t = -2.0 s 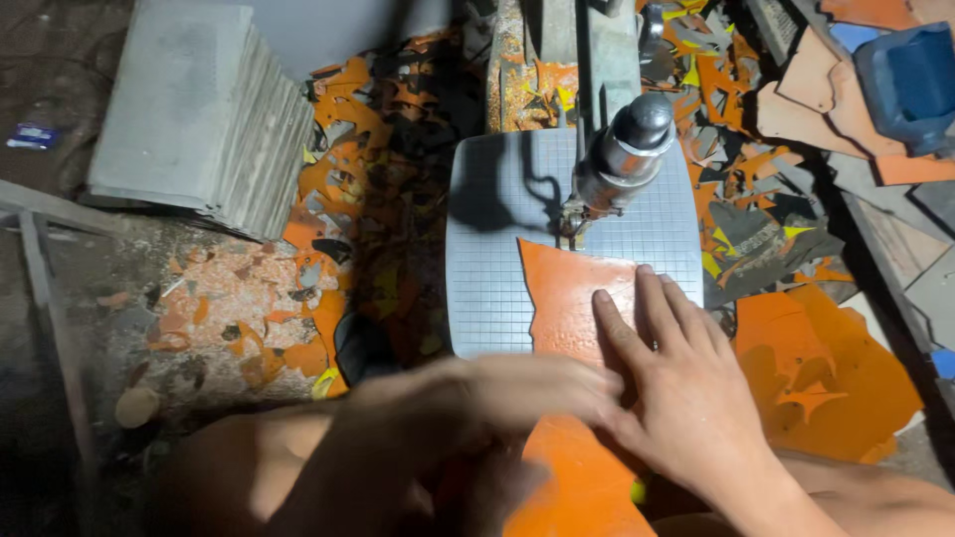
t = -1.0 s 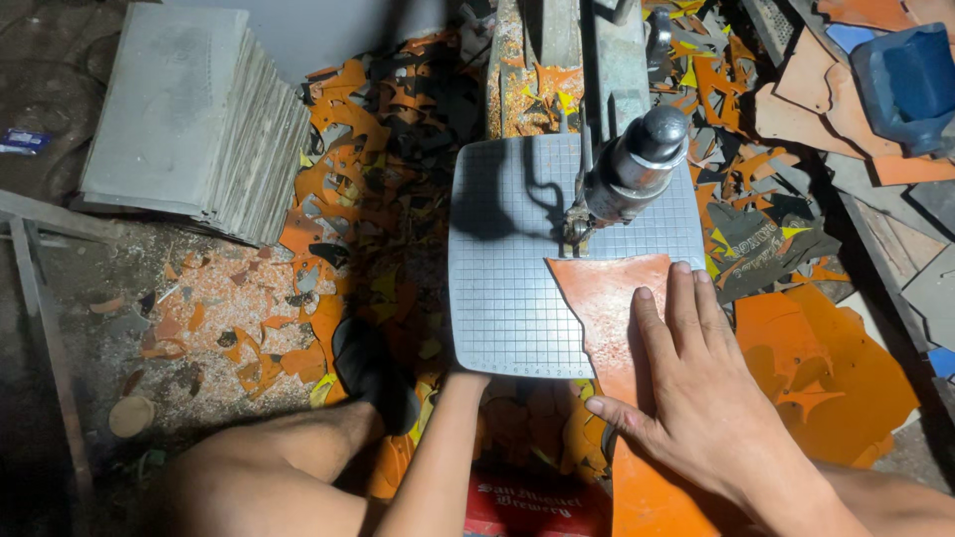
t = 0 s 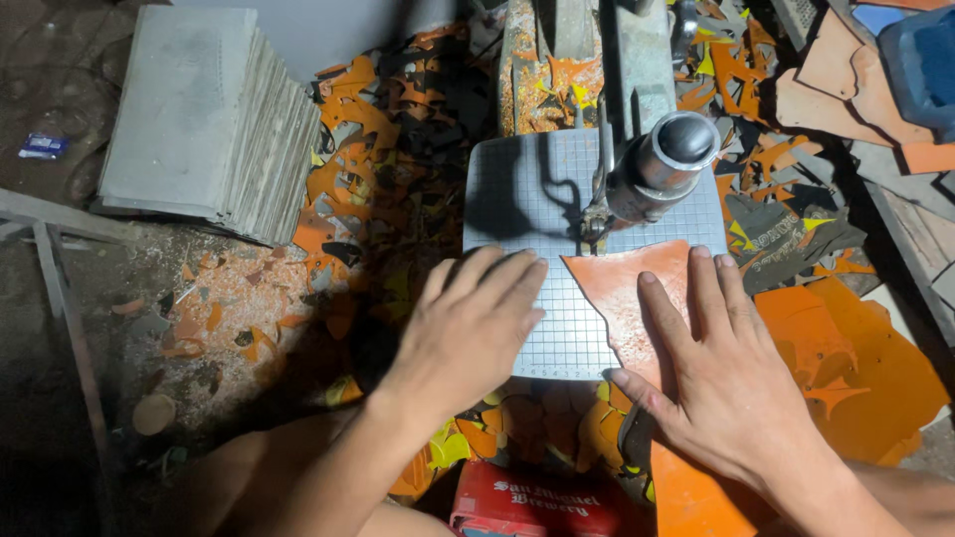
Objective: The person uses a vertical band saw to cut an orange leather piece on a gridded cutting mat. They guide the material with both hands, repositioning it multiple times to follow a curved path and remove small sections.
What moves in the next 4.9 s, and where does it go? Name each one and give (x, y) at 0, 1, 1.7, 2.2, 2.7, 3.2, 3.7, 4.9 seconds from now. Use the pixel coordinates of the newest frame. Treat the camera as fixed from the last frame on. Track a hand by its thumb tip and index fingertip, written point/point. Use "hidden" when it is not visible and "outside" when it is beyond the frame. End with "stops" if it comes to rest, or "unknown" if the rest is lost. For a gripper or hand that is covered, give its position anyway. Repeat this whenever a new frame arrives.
large orange leather piece: (689, 410) (697, 380) (698, 379) (694, 375) (698, 373) (700, 364) (697, 354) (680, 339)
left hand: (527, 315)/(528, 266) (552, 310)/(564, 250) (553, 307)/(565, 245) (565, 301)/(564, 241) (572, 295)/(564, 235) (581, 284)/(564, 224) (585, 273)/(563, 217) (563, 250)/(559, 201)
right hand: (620, 374)/(650, 276) (619, 334)/(645, 253) (622, 330)/(646, 252) (621, 327)/(645, 248) (622, 321)/(645, 241) (624, 310)/(644, 233) (626, 301)/(645, 219) (612, 273)/(649, 215)

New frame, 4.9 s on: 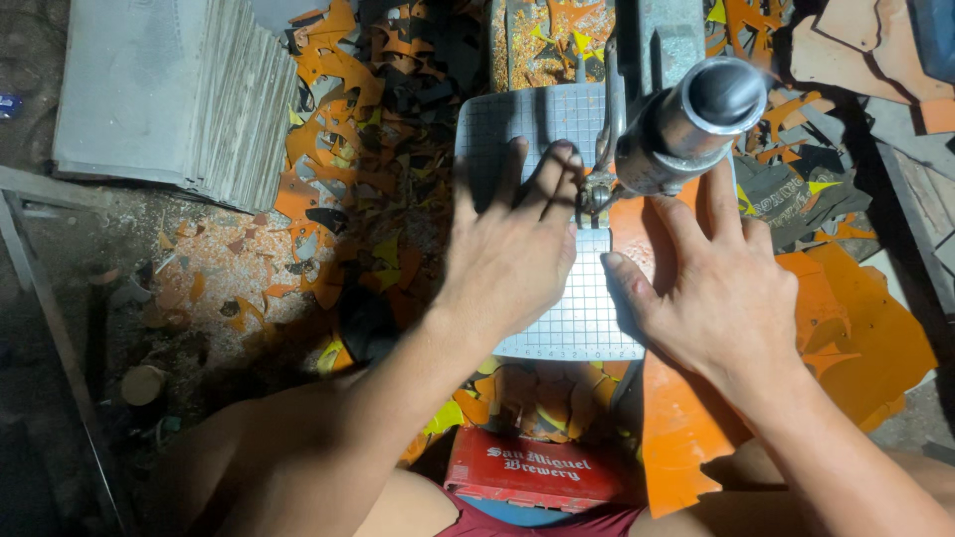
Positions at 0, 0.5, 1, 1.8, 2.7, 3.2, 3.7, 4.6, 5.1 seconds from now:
large orange leather piece: (683, 336) (577, 403) (593, 377) (613, 373) (615, 365) (584, 359) (542, 341) (523, 305) (507, 283)
left hand: (560, 236)/(555, 181) (565, 232)/(491, 128) (617, 474)/(591, 372) (685, 515)/(619, 380) (659, 467)/(625, 367) (604, 463)/(589, 358) (525, 441)/(546, 340) (475, 388)/(529, 312) (457, 358)/(502, 274)
right hand: (613, 264)/(654, 198) (640, 369)/(675, 278) (707, 404)/(671, 264) (714, 400)/(663, 247) (711, 384)/(666, 238) (678, 382)/(651, 252) (665, 340)/(641, 263) (649, 331)/(629, 263) (623, 326)/(625, 257)

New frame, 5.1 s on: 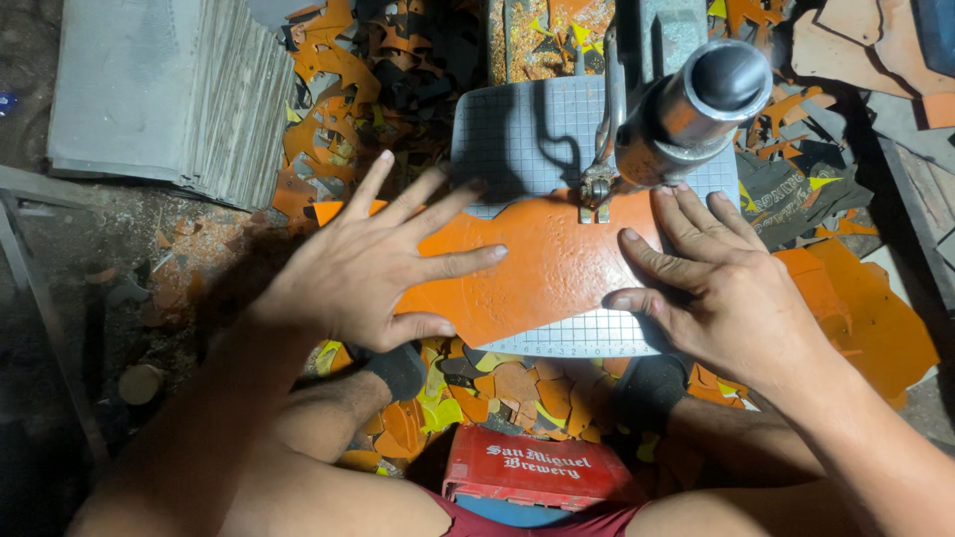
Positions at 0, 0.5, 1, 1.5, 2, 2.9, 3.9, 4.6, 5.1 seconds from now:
large orange leather piece: (507, 265) (502, 242) (498, 216) (500, 196) (498, 168) (490, 132) (491, 98) (426, 185) (435, 257)
left hand: (456, 341)/(502, 255) (454, 296)/(473, 208) (553, 298)/(526, 240) (559, 276)/(537, 219) (552, 251)/(538, 197) (542, 218)/(540, 171) (524, 179)/(563, 135) (521, 294)/(517, 243) (567, 299)/(549, 250)
right hand: (624, 308)/(625, 238) (624, 309)/(625, 236) (644, 306)/(640, 243) (645, 295)/(639, 231) (628, 276)/(635, 217) (622, 242)/(636, 190) (623, 228)/(649, 200) (666, 274)/(671, 253) (657, 270)/(643, 239)

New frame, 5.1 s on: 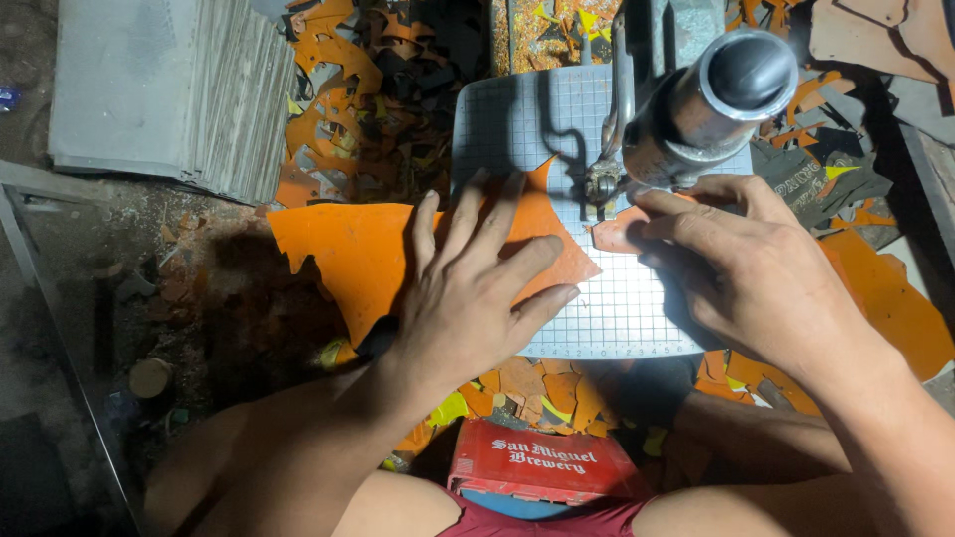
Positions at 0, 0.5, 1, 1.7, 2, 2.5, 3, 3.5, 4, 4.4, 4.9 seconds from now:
large orange leather piece: (433, 257) (428, 259) (428, 258) (423, 271) (420, 275) (419, 276) (418, 278) (415, 275) (427, 280) (436, 303) (512, 377)
small orange leather cutout: (634, 231) (636, 216) (632, 212) (626, 210) (620, 216) (623, 220) (633, 231) (619, 233) (620, 221) (641, 394) hidden
left hand: (568, 299)/(550, 249) (567, 295)/(549, 245) (567, 292)/(549, 246) (563, 288)/(547, 244) (562, 291)/(546, 246) (561, 288)/(545, 244) (555, 295)/(543, 251) (555, 289)/(542, 247) (557, 294)/(545, 250) (537, 342)/(549, 283) (484, 427)/(483, 297)
right hand: (660, 269)/(646, 238) (648, 250)/(640, 227) (645, 237)/(639, 214) (622, 236)/(637, 225) (608, 244)/(629, 238) (601, 229)/(618, 227) (668, 287)/(640, 245) (624, 294)/(626, 247) (608, 268)/(621, 227) (670, 401)/(676, 360) (638, 367)/(656, 328)

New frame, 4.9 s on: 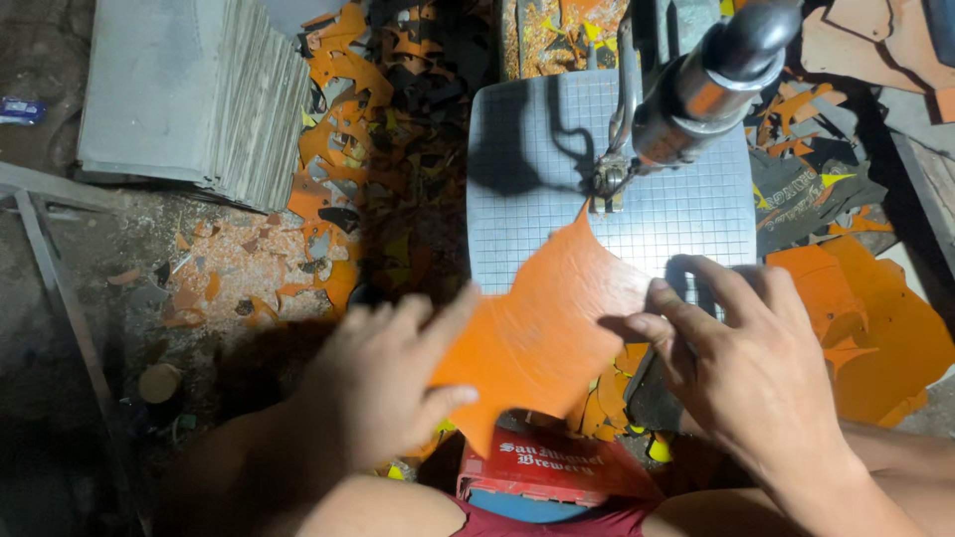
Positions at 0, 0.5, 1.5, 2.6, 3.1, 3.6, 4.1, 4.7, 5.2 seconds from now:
large orange leather piece: (522, 340) (686, 341) (713, 195) (707, 249) (683, 267) (652, 296) (623, 305) (545, 272) (528, 257)
left hand: (497, 385)/(495, 266) (537, 274)/(549, 247) (577, 193)/(570, 184) (558, 165)/(557, 143) (566, 276)/(551, 293) (592, 369)/(586, 387) (528, 343)/(534, 363) (616, 327)/(568, 239) (602, 323)/(580, 224)
right hand: (641, 329)/(657, 293) (615, 305)/(674, 194) (645, 220)/(633, 145) (618, 215)/(658, 158) (603, 214)/(661, 151) (613, 223)/(668, 163) (771, 255)/(674, 195) (680, 297)/(657, 246) (673, 303)/(648, 252)

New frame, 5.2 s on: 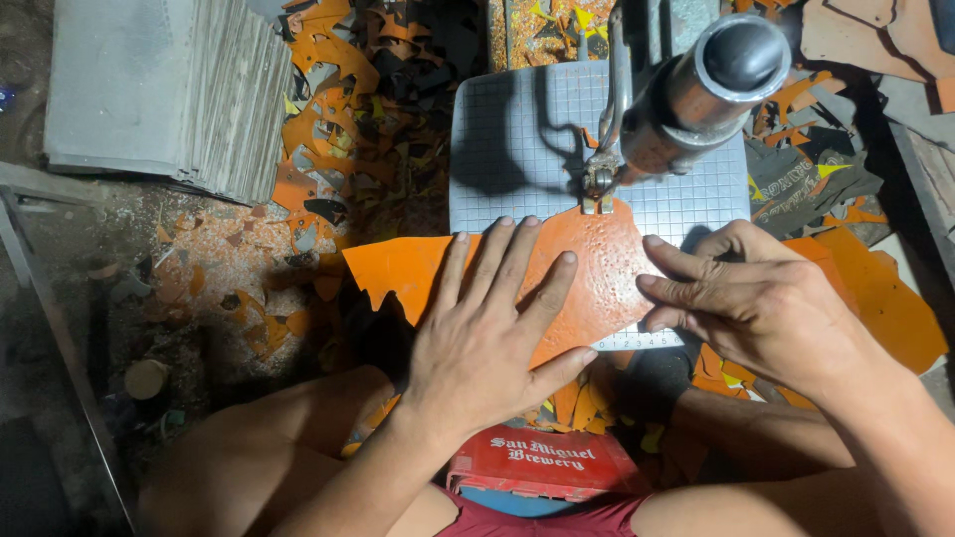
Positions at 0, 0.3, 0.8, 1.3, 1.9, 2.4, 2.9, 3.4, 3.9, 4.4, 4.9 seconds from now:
large orange leather piece: (515, 283) (510, 278) (512, 270) (505, 250) (508, 210) (507, 174) (510, 145) (522, 112) (562, 92) (586, 85) (591, 80)
left hand: (593, 356)/(570, 251) (592, 347)/(572, 247) (602, 324)/(575, 226) (597, 308)/(563, 204) (574, 282)/(561, 181) (563, 260)/(561, 150) (553, 240)/(574, 141) (547, 215)/(564, 137) (551, 177)/(581, 113) (555, 157)/(587, 91) (563, 136)/(585, 84)
right hand: (668, 332)/(642, 279) (672, 317)/(646, 272) (660, 301)/(641, 249) (657, 287)/(639, 248) (652, 270)/(635, 231) (632, 254)/(631, 209) (617, 238)/(625, 202) (618, 232)/(624, 199) (691, 262)/(643, 208) (655, 227)/(660, 191) (662, 222)/(663, 182)

